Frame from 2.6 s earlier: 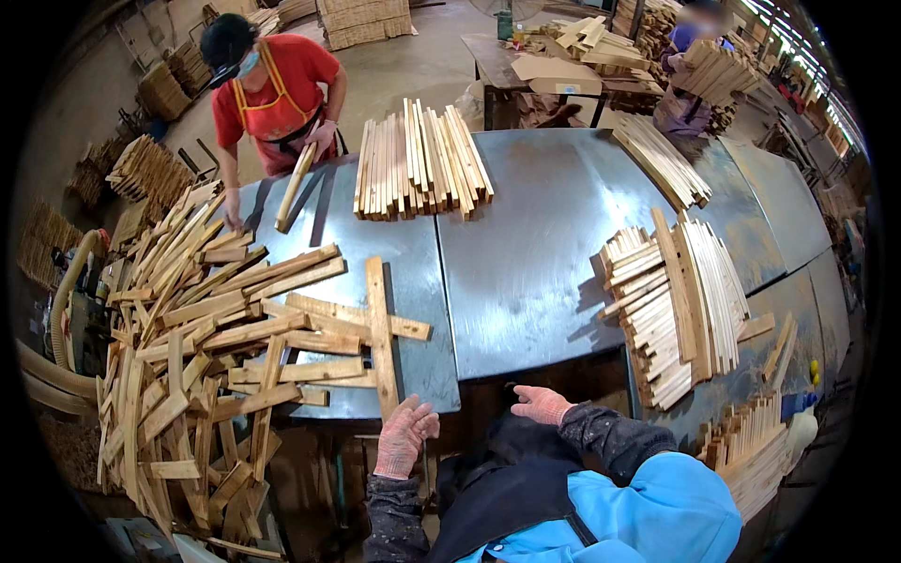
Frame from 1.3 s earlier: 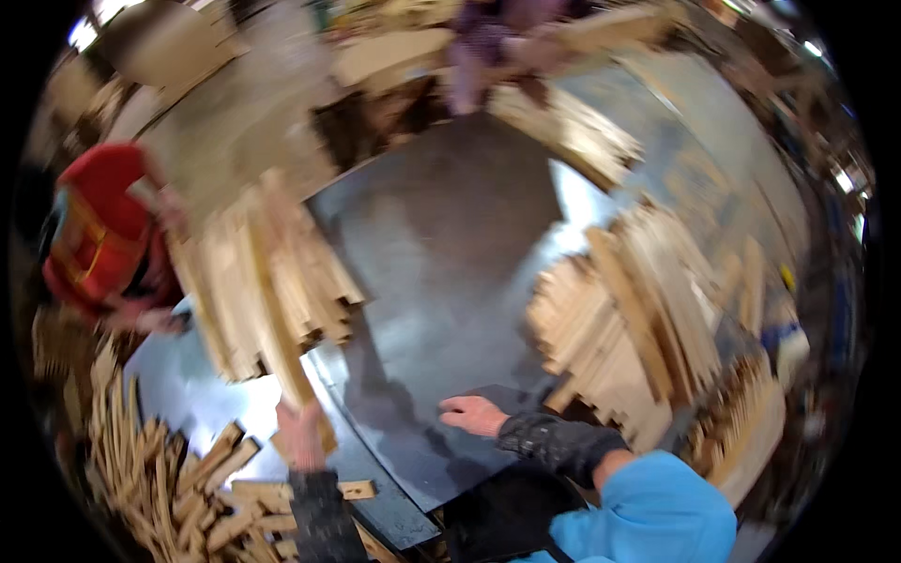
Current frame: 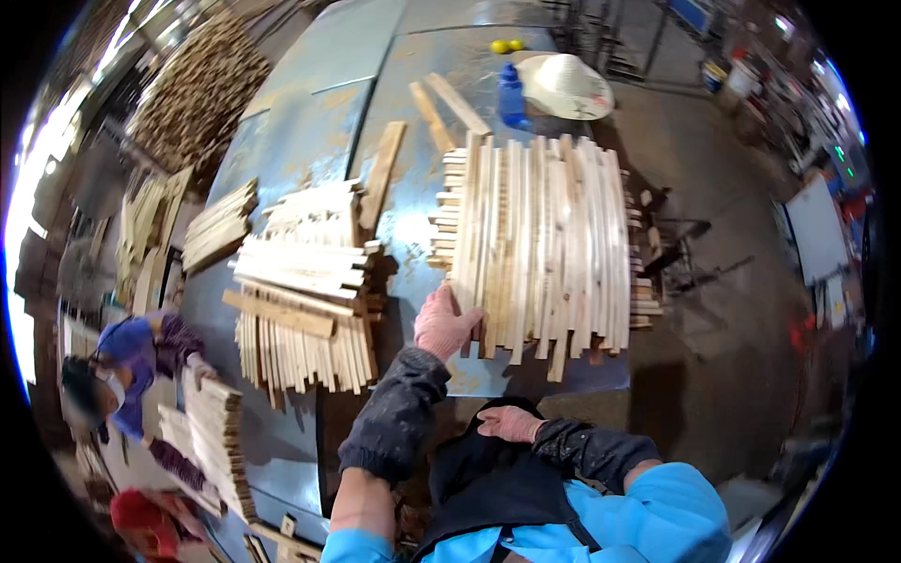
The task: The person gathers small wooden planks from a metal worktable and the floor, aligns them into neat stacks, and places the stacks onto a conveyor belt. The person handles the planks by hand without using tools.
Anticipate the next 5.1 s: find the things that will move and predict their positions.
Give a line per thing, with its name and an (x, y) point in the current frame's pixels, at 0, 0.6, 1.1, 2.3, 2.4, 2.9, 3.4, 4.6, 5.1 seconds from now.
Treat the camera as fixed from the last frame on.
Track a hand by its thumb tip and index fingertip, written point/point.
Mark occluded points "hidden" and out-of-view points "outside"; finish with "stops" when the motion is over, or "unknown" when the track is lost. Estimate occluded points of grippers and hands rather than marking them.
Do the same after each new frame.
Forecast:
wide panel of pale wooden strips: (211, 443) (211, 443) (211, 443) (227, 479) (233, 483) (236, 486) (223, 499) hidden hidden
left hand: (479, 310)/(454, 301) (406, 434)/(399, 421) (354, 525)/(353, 522) (300, 504)/(297, 507) (309, 511)/(306, 513) (307, 507)/(296, 513) (306, 527)/(302, 525) outside outside
right hand: (478, 431)/(478, 418) (443, 445)/(439, 436) (363, 456)/(360, 433) (309, 416)/(307, 391) (324, 419)/(322, 396) (313, 420)/(328, 422) (314, 437)/(327, 436) outside outside

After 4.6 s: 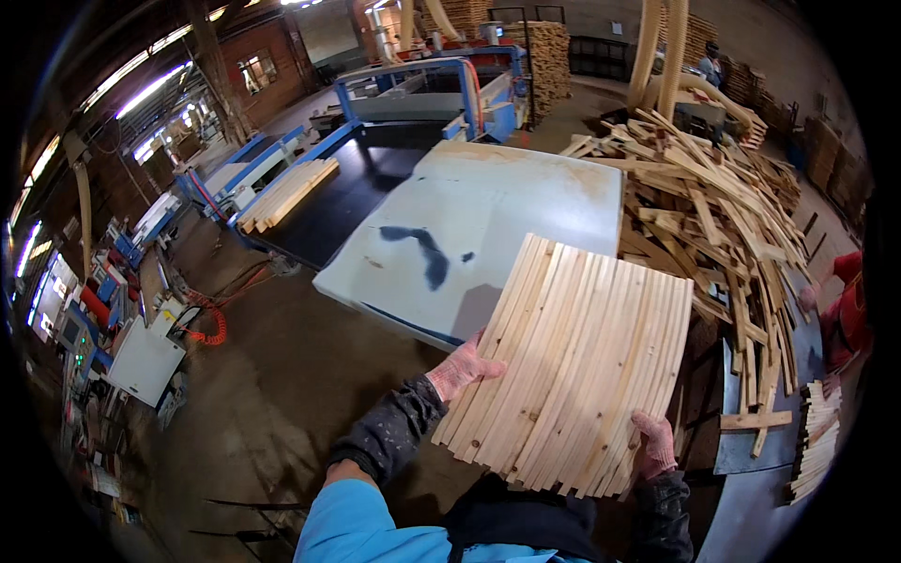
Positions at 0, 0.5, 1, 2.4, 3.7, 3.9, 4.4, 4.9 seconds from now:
wide panel of pale wooden strips: (577, 363) (474, 296) (390, 220) (310, 191) hidden hidden hidden hidden
left hand: (507, 367)/(506, 328) (430, 286)/(416, 279) (370, 220)/(354, 211) (297, 193)/(290, 187) (535, 472)/(531, 480) (599, 508)/(595, 513) (647, 561)/(638, 561) (728, 529)/(719, 529)
right hand: (642, 418)/(640, 400) (548, 341)/(555, 326) (434, 257)/(443, 251) (333, 212)/(355, 217) (476, 528)/(484, 524) (533, 557)/(537, 554) outside (727, 554)/(715, 552)

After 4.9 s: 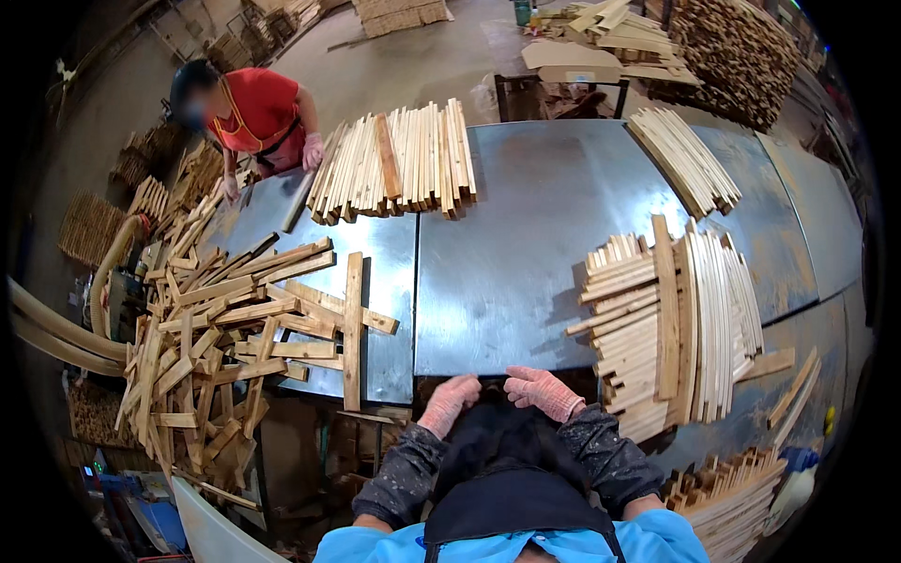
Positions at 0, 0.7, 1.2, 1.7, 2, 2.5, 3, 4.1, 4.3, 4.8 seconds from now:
bundle of uneven wooden strips: (424, 159) (424, 159) (427, 155) (446, 182) (473, 256) (483, 314) stops
orange-brown wooden plank: (386, 155) (386, 155) (393, 155) (404, 182) (421, 240) (420, 308) (420, 315) (446, 296) (445, 313) (448, 316)
left hand: (474, 381)/(478, 376) (390, 220)/(379, 228) (412, 182)/(383, 178) (430, 219)/(397, 211) (449, 305)/(413, 286) (425, 361)/(422, 345) (425, 360)/(422, 342) (443, 368)/(427, 346) (425, 353)/(415, 342) (433, 339)/(419, 323)
right hand: (509, 382)/(509, 372) (489, 213)/(506, 210) (474, 180)/(496, 170) (488, 217)/(500, 211) (519, 310)/(546, 309) (530, 370)/(553, 350) (533, 368)/(552, 346) (539, 365)/(556, 344) (547, 351)/(568, 325) (543, 341)/(562, 320)

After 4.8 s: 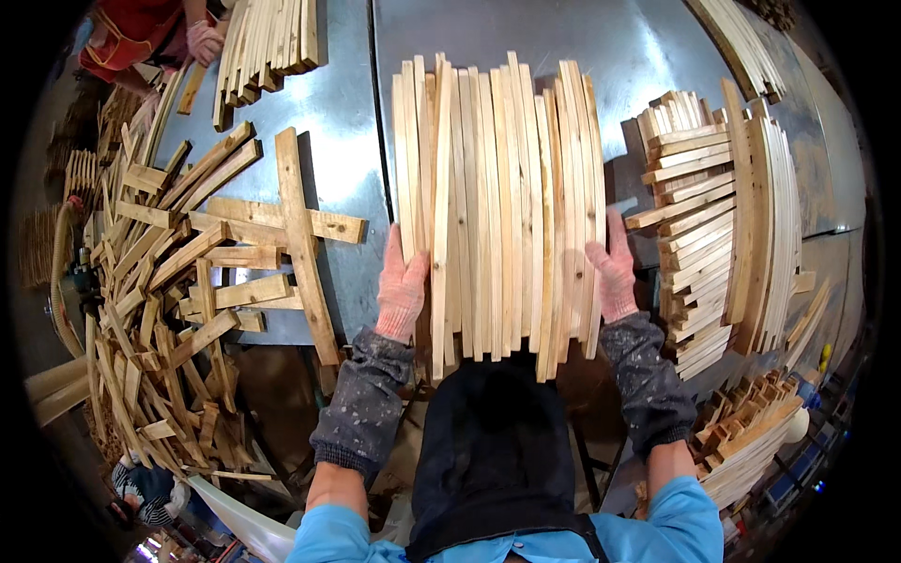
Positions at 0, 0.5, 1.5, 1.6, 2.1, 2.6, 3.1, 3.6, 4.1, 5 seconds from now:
bundle of uneven wooden strips: (500, 208) (521, 265) (328, 504) (334, 523) (320, 546) (288, 549) (286, 560) (279, 554) stops
orange-brown wooden plank: (441, 214) (478, 286) outside outside outside outside outside outside outside outside
left hand: (422, 252)/(396, 226) (462, 333)/(431, 285) outside outside outside outside outside outside outside outside
right hand: (587, 245)/(607, 210) (588, 299)/(598, 259) outside/(311, 540) outside/(316, 551) (315, 562)/(293, 542) outside/(262, 555) outside outside outside outside

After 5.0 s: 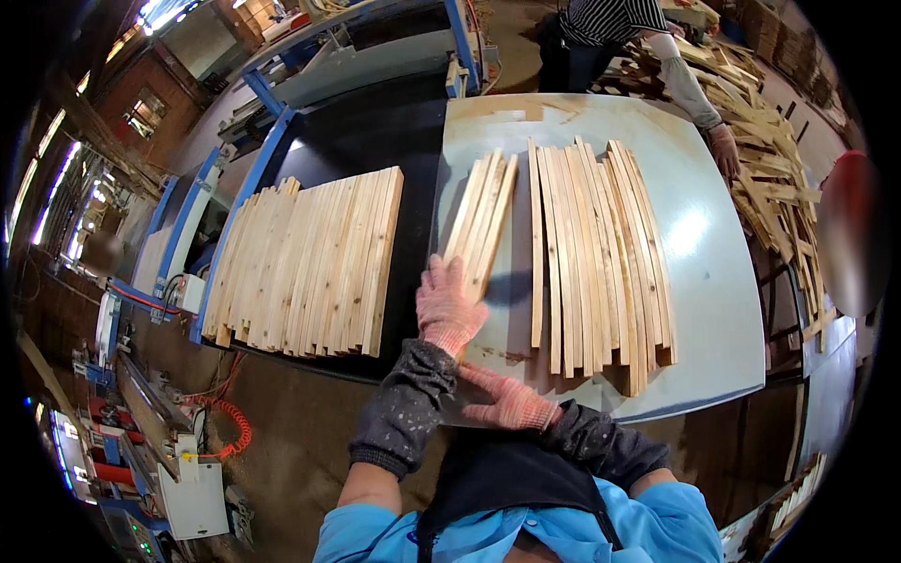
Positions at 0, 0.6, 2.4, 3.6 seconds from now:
orange-brown wooden plank: (496, 228) (425, 259) (471, 265) outside
small bunch of pale wooden strips: (469, 232) (398, 259) (364, 165) hidden
left hand: (477, 305)/(450, 257) (400, 303)/(369, 274) (278, 337)/(294, 328) (601, 499)/(610, 493)
right hand: (467, 414)/(460, 367) (439, 354)/(452, 325) (478, 351)/(509, 326) outside

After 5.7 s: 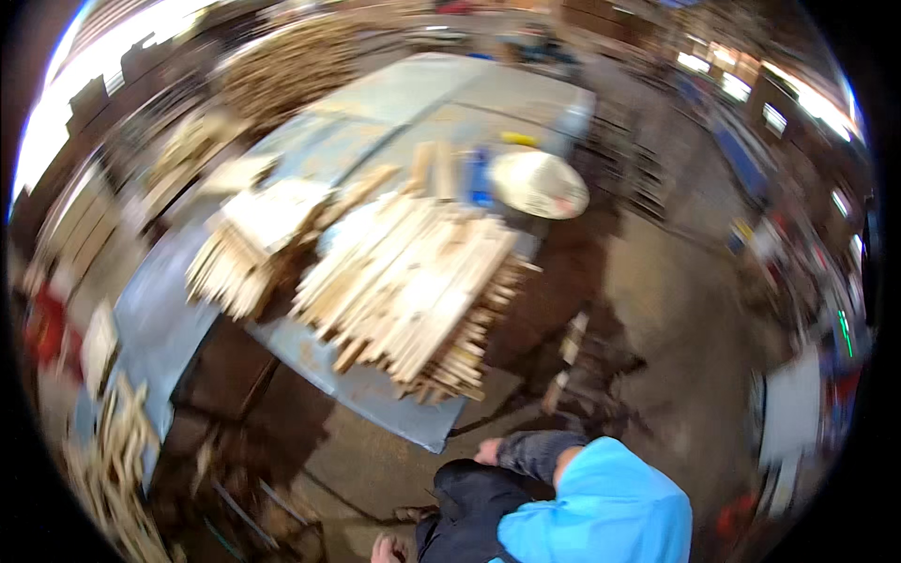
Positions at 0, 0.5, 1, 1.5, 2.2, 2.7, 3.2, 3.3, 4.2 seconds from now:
narrow bundle of wooden strips: (268, 218) (268, 218) (268, 218) (268, 218) (252, 234) (254, 232) (196, 260) (178, 279) outside
left hand: (397, 540)/(399, 540) (296, 495)/(295, 486) (258, 454)/(268, 457) (214, 385)/(219, 385) (252, 262)/(231, 268) (265, 253)/(244, 253) (206, 278)/(189, 282) (191, 298)/(173, 303) outside
right hand: (481, 467)/(482, 459) (369, 470)/(376, 462) (264, 424)/(271, 423) (234, 340)/(241, 335) (276, 226)/(294, 218) (267, 224)/(284, 228) (214, 262)/(231, 267) (198, 279)/(215, 282) outside

